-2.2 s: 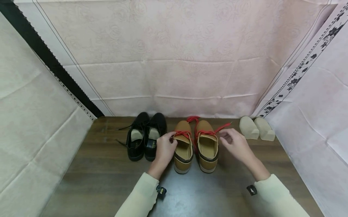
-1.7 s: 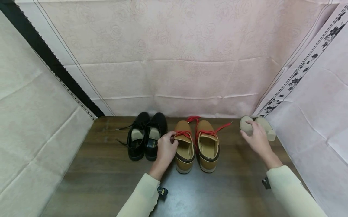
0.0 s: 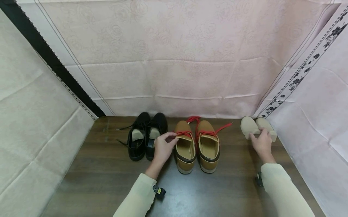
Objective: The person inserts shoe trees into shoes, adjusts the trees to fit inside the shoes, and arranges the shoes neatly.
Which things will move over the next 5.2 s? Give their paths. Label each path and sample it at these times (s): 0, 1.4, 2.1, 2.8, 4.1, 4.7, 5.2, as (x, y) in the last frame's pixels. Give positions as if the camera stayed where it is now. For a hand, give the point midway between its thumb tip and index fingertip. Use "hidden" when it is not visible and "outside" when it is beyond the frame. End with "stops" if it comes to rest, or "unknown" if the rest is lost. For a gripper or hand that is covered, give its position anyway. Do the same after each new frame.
cream foam shoe tree: (250, 127) (249, 127) (249, 131) (247, 132) (237, 133) (231, 135) (226, 137)
right hand: (255, 131) (255, 132) (256, 135) (254, 136) (247, 136) (241, 137) (236, 139)

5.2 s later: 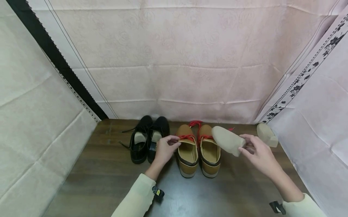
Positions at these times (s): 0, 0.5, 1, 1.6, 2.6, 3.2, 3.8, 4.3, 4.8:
cream foam shoe tree: (228, 140) (222, 143) (216, 146) (211, 150) (204, 155) (200, 157) (196, 156) (193, 156) (191, 155)
right hand: (238, 143) (232, 144) (226, 147) (222, 149) (215, 155) (209, 156) (203, 155) (199, 152) (196, 152)

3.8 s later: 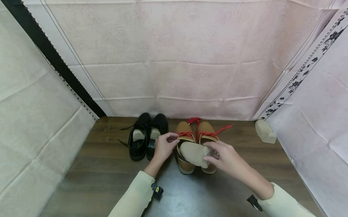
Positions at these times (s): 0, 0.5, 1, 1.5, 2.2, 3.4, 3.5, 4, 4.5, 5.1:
cream foam shoe tree: (195, 154) (192, 153) (190, 152) (189, 152) (189, 151) stops
right hand: (202, 152) (198, 150) (195, 149) (193, 150) (190, 150) (190, 146) stops

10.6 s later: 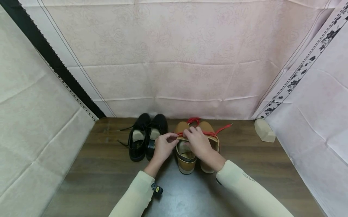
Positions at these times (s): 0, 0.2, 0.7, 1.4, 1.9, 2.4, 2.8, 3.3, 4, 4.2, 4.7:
tan shoe with red laces: (210, 139) (210, 139) (210, 139) (210, 139) (210, 139) (210, 139) (210, 139) (210, 139) (208, 148) stops
left hand: (178, 138) (178, 138) (178, 138) (175, 136) (179, 133) (193, 131) (200, 132) (203, 134) (201, 137) stops
right hand: (183, 142) (183, 141) (184, 140) (200, 137) (213, 136) (227, 132) (235, 133) (241, 133) (254, 130) (258, 129) (267, 131)

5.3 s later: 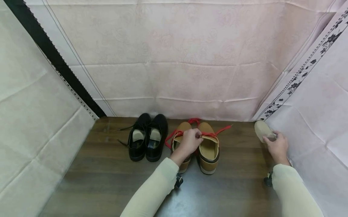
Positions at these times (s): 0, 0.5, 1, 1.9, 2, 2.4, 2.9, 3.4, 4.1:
cream foam shoe tree: (264, 131) (263, 131) (264, 131) (263, 132) (263, 132) (262, 133) (258, 133) (253, 134) (245, 136)
right hand: (269, 135) (269, 135) (269, 136) (269, 136) (268, 136) (267, 137) (264, 136) (259, 137) (253, 139)

